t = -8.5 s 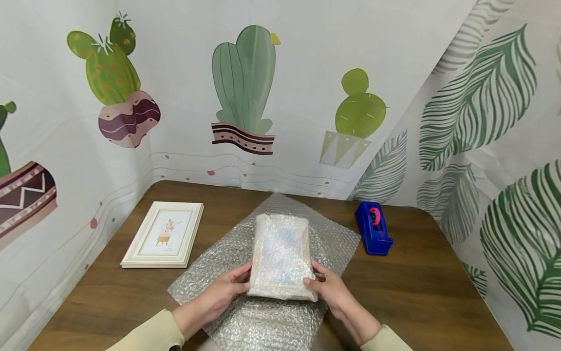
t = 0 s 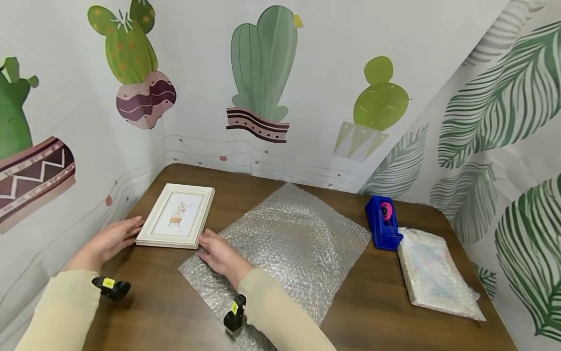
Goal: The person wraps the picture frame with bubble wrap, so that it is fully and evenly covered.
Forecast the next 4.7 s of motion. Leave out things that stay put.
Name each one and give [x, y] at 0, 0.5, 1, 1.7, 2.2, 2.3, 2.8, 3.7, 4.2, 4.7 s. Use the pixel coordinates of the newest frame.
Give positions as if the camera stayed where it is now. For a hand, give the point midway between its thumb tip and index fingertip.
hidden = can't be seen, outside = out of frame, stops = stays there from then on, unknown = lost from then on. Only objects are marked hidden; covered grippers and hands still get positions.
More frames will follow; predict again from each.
white picture frame: [178, 215] [175, 217] [186, 210] [242, 221] [265, 233] [269, 238] [280, 249] [282, 255] stops
right hand: [201, 234] [199, 235] [211, 227] [269, 244] [293, 259] [297, 262] [308, 275] stops

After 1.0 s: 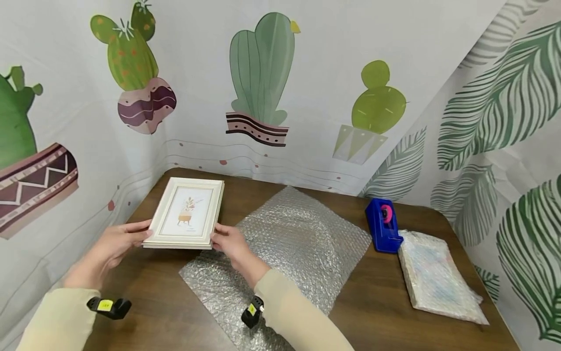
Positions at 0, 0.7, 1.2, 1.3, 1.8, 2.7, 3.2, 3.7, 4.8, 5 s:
white picture frame: [186, 214] [242, 224] [265, 236] [269, 241] [281, 252] [282, 258] stops
left hand: [160, 228] [210, 240] [235, 253] [239, 256] [252, 268] [256, 272] [257, 272] [257, 270] [260, 264] [259, 264]
right hand: [211, 231] [269, 247] [293, 262] [297, 265] [308, 278] [310, 281] [310, 283] [311, 281] outside outside

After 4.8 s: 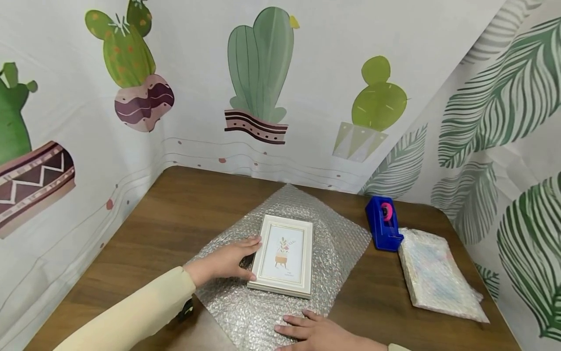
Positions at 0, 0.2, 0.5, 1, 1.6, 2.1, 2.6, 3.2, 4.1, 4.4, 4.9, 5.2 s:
bubble wrap sheet: [279, 265] [279, 265] [279, 265] [278, 266] [281, 254] stops
right hand: outside outside outside outside [295, 265] [296, 252] [297, 251] [297, 250] [283, 264] [283, 264] [285, 264] [297, 231]

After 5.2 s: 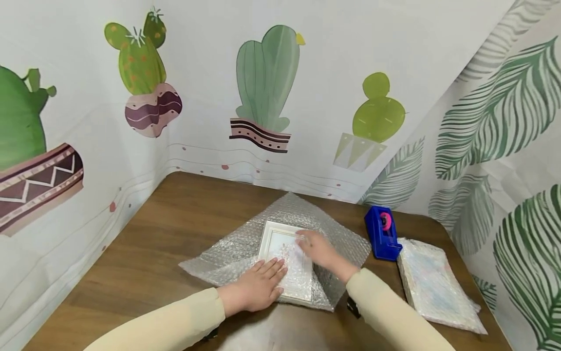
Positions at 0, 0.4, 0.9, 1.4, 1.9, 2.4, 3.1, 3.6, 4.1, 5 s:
right hand: [297, 237] [316, 208] [308, 202] [294, 223] [288, 250] [286, 257] stops

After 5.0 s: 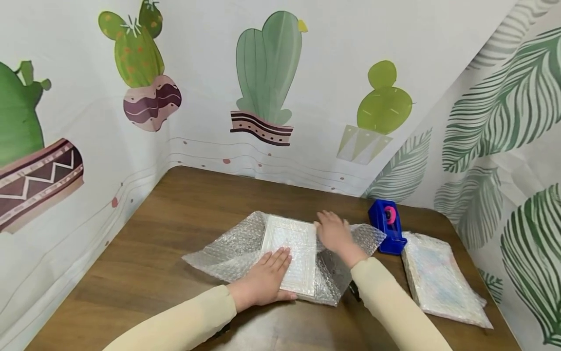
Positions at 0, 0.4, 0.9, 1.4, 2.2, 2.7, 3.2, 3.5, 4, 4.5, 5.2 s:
bubble wrap sheet: [286, 257] [286, 258] [286, 258] [284, 257] [273, 256] stops
right hand: [318, 221] [344, 237] [349, 243] [349, 231] [295, 221] [293, 230] [292, 237] [310, 273] [312, 294] [299, 242] [284, 236]

